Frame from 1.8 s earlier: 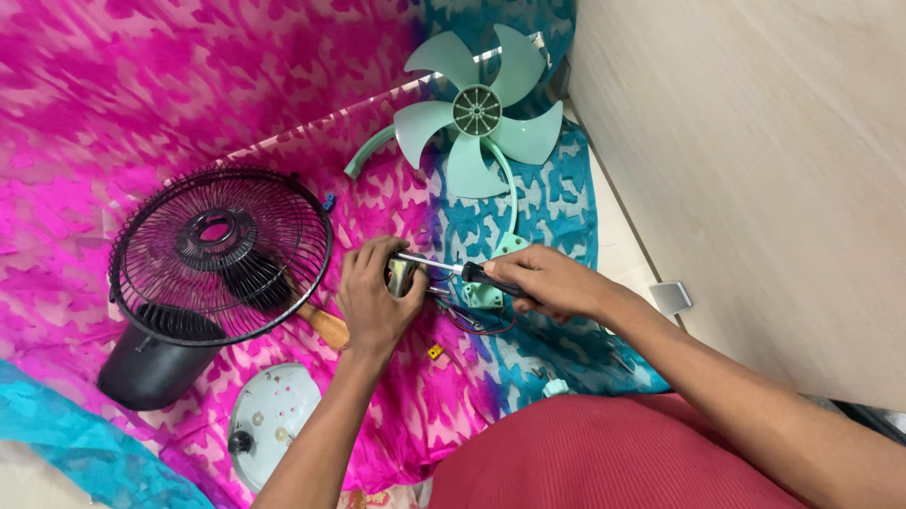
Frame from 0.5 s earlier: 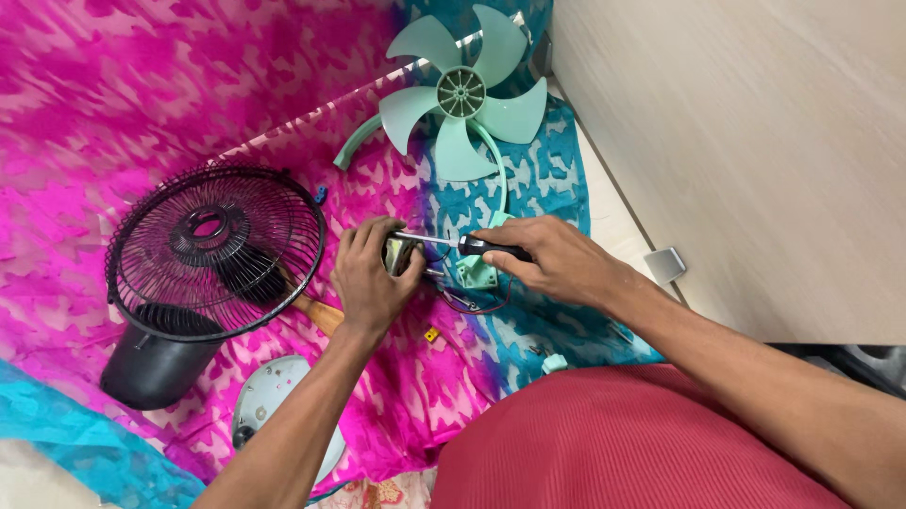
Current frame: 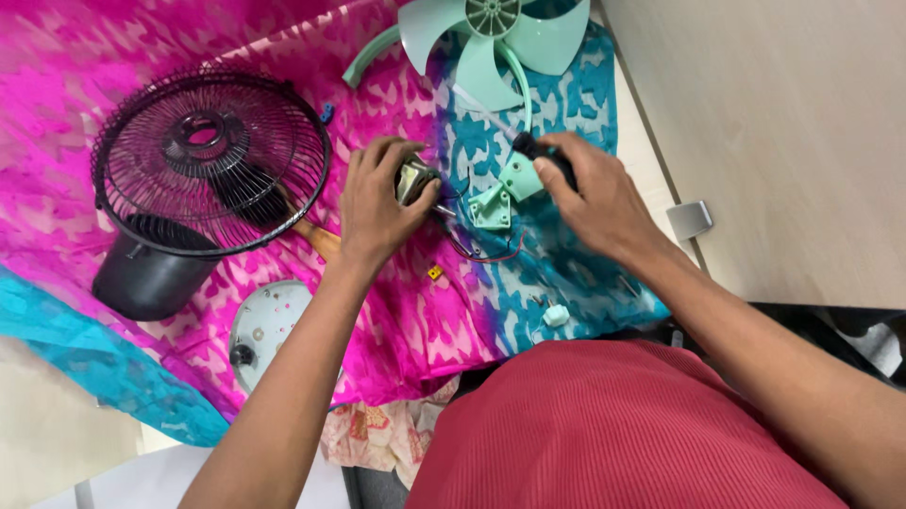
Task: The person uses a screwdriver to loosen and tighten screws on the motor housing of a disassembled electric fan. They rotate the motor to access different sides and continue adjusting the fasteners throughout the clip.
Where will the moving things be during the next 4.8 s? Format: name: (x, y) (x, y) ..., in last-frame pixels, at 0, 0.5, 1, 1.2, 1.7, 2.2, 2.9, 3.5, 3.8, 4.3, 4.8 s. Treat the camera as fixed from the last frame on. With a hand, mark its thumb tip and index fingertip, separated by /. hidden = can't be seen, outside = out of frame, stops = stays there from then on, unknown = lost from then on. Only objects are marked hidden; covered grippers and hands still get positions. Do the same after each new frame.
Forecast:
black-handled screwdriver: (524, 143) (579, 124) (573, 139) stops
metal fan motor: (413, 182) (404, 177) (398, 186) (401, 183) (407, 171) (406, 173) (410, 167) (402, 172) stops
left hand: (435, 186)/(414, 146) (426, 226)/(361, 185) (422, 209)/(355, 180) (423, 207)/(359, 174) (429, 184)/(356, 146) (432, 212)/(367, 159) (423, 201)/(371, 133) (424, 200)/(382, 133) (412, 193)/(385, 128) (421, 196)/(380, 129) (426, 195)/(381, 128)
right hand: (546, 168)/(548, 150) (583, 150)/(604, 123) (467, 236)/(465, 223) (467, 250)/(479, 239) (476, 261)/(480, 250) (484, 274)/(484, 256) (491, 256)/(490, 254) (410, 171)/(400, 159) (392, 167)/(387, 160) (404, 161)/(397, 157) (404, 162)/(397, 149)

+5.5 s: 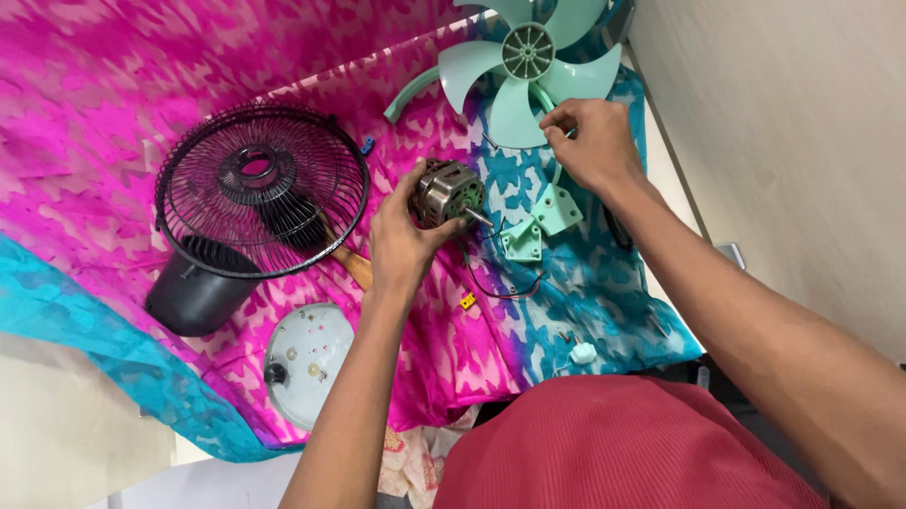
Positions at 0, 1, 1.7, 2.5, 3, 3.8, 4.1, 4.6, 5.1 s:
metal fan motor: (447, 195) (451, 195) (438, 191) (427, 194) (448, 197) (444, 198) (445, 197) (446, 195) (465, 200)
left hand: (460, 227)/(419, 160) (444, 212)/(419, 170) (422, 195)/(414, 171) (419, 197)/(411, 171) (428, 194)/(413, 176) (419, 190)/(411, 181) (420, 188)/(411, 180) (422, 188)/(409, 178) (453, 188)/(447, 170)
right hand: (547, 129)/(543, 120) (505, 135)/(525, 146) (444, 189)/(460, 179) (426, 183)/(437, 179) (455, 143)/(460, 146) (514, 285)/(506, 280) (506, 281)/(511, 284) stops

